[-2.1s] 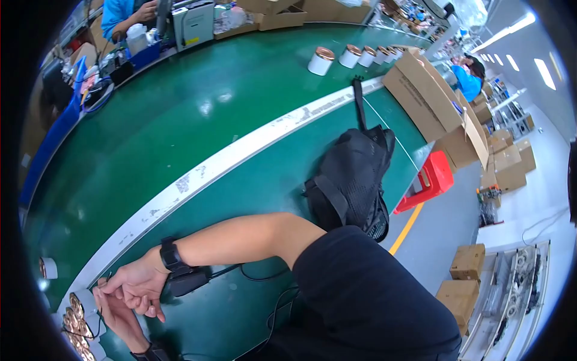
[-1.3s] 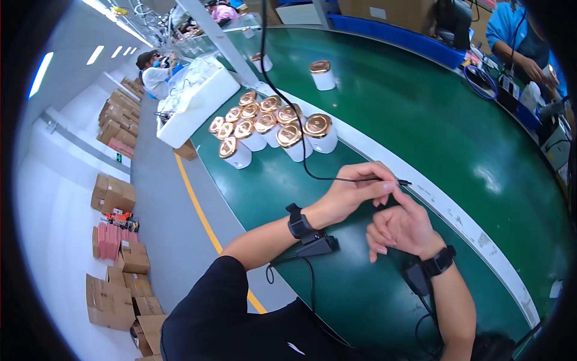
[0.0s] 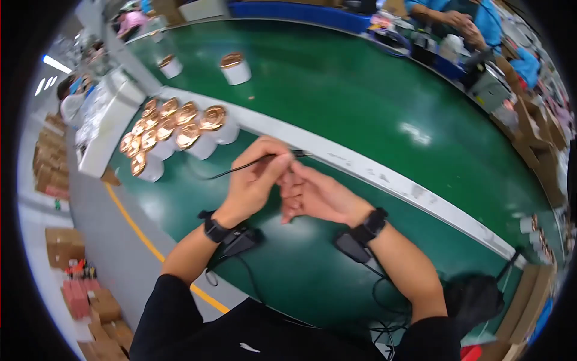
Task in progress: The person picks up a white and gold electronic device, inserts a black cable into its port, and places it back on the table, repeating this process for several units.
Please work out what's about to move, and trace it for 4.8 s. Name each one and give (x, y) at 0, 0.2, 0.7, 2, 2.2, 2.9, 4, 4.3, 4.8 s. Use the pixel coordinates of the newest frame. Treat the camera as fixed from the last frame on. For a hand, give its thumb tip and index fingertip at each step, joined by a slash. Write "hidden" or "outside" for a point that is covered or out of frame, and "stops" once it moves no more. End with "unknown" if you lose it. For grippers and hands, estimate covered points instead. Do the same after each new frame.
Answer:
black charging cable: (207, 178) (180, 143) (220, 145) (235, 160) (195, 181) (196, 169) (191, 151) (193, 163) (178, 164)
white device with gold lid: (234, 69) (234, 69) (234, 69) (282, 78) (307, 132) (313, 149) (319, 151) (312, 156) (325, 147)
left hand: (289, 161)/(293, 161) (291, 158)/(292, 158) (294, 156)/(298, 160) (298, 154)/(299, 151) (292, 157)/(295, 149) (304, 169)/(306, 165) (302, 170)/(301, 157) (306, 172)/(304, 158) (290, 170)/(290, 168)
right hand: (302, 162)/(289, 192) (302, 160)/(293, 194) (296, 179)/(297, 199) (299, 66)/(288, 67) (335, 111)/(314, 107) (313, 147)/(328, 117) (314, 144)/(323, 123) (322, 142)/(328, 124) (300, 152)/(312, 116)

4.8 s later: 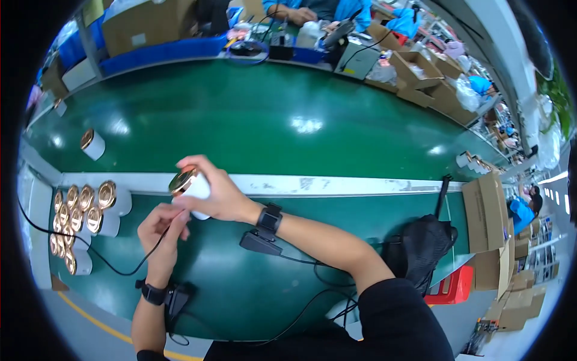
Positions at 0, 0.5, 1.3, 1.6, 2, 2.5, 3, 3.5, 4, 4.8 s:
black charging cable: (95, 252) (89, 230) (99, 227) (94, 215) (107, 205) (115, 204) (175, 232) (140, 175) (129, 180) (109, 213)
white device with gold lid: (191, 189) (269, 139) (273, 151) stops
white device with gold lid: (92, 144) (92, 144) (92, 144) (92, 144) (92, 144) (92, 144) (92, 144) (92, 144) (92, 144) (190, 117)
left hand: (182, 216)/(181, 214) (186, 211)/(187, 213) (184, 207)/(188, 201) (189, 209)/(193, 203) (195, 210)/(200, 205) (204, 216)/(208, 209) (206, 207)/(212, 204) (208, 211)/(212, 205) (207, 216)/(211, 210) (157, 200)/(156, 187)
right hand: (182, 197)/(181, 159) (245, 118)/(260, 113) (200, 176)/(216, 193) (206, 175)/(218, 191) (213, 177)/(230, 182) (214, 177)/(232, 182) (216, 172)/(235, 179) (211, 174)/(230, 180) (209, 176)/(224, 188) (166, 118)/(162, 119)

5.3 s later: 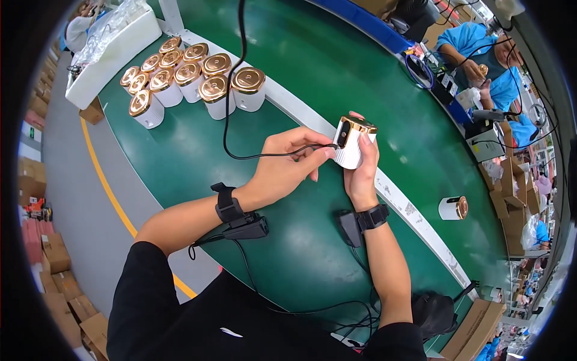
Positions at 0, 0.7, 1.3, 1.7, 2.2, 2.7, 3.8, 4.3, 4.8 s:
black charging cable: (226, 122) (223, 125) (220, 112) (217, 105) (192, 115) (196, 121) (206, 127) (210, 116) (211, 114)
white device with gold lid: (353, 142) (355, 143) (357, 144) (355, 143) (361, 146) (414, 140) (435, 179) stops
left hand: (328, 152)/(329, 147) (324, 152)/(327, 147) (324, 146)/(328, 138) (326, 148)/(328, 137) (308, 146)/(306, 148) (312, 147)/(308, 149) (309, 151)/(310, 148) (305, 138)/(305, 138) (307, 140)/(308, 138)
right hand: (367, 134)/(353, 116) (352, 138)/(352, 120) (352, 136)/(349, 121) (349, 134)/(348, 120) (349, 129)/(346, 117) (396, 129)/(424, 129) (326, 145)/(316, 140) (325, 142)/(315, 140) unknown

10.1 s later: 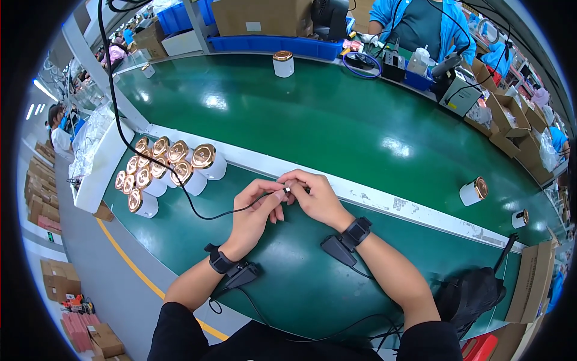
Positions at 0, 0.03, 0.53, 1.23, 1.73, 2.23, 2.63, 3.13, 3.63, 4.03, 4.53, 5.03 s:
black charging cable: hidden hidden (187, 159) (221, 169) (169, 189) (168, 187) (165, 187) (173, 182) (169, 185) (166, 181) stops
white device with gold lid: (283, 64) (283, 64) (283, 64) (297, 70) (258, 182) (284, 179) (291, 176) (288, 178) (287, 180) (289, 176) (290, 179) (291, 181)
right hand: (291, 180)/(281, 181) (291, 180)/(281, 181) (309, 99)/(305, 103) (315, 63)/(314, 66) (321, 152)/(288, 159) (308, 167)/(283, 168) (305, 172)/(301, 160) (304, 172)/(300, 161) (300, 176)/(293, 170) (303, 172)/(290, 169) (309, 168)/(292, 167) (305, 173)/(293, 166)

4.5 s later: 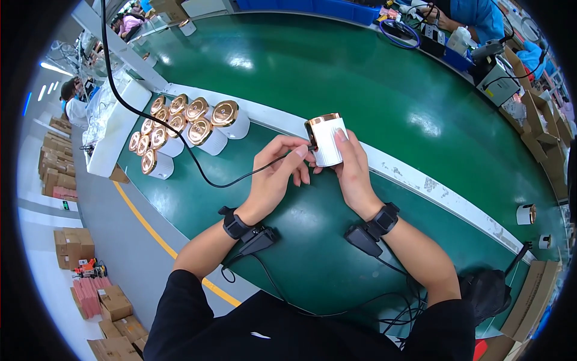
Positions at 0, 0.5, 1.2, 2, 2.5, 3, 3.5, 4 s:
black charging cable: (182, 138) (181, 137) (183, 136) (192, 140) (200, 161) (195, 151) (187, 138) (181, 131)
white device with gold lid: (326, 140) (326, 142) (330, 142) (360, 124) (397, 104) (409, 114) (430, 127) (430, 127)
left hand: (301, 148)/(307, 142) (304, 151)/(306, 146) (305, 161)/(303, 156) (311, 166)/(310, 166) (306, 151)/(306, 148) stops
right hand: (342, 131)/(324, 128) (338, 135)/(325, 127) (311, 158)/(334, 121) (348, 129)/(364, 108) (381, 103)/(417, 88) (395, 106)/(427, 93) (350, 128)/(356, 119) (311, 162)/(323, 171)

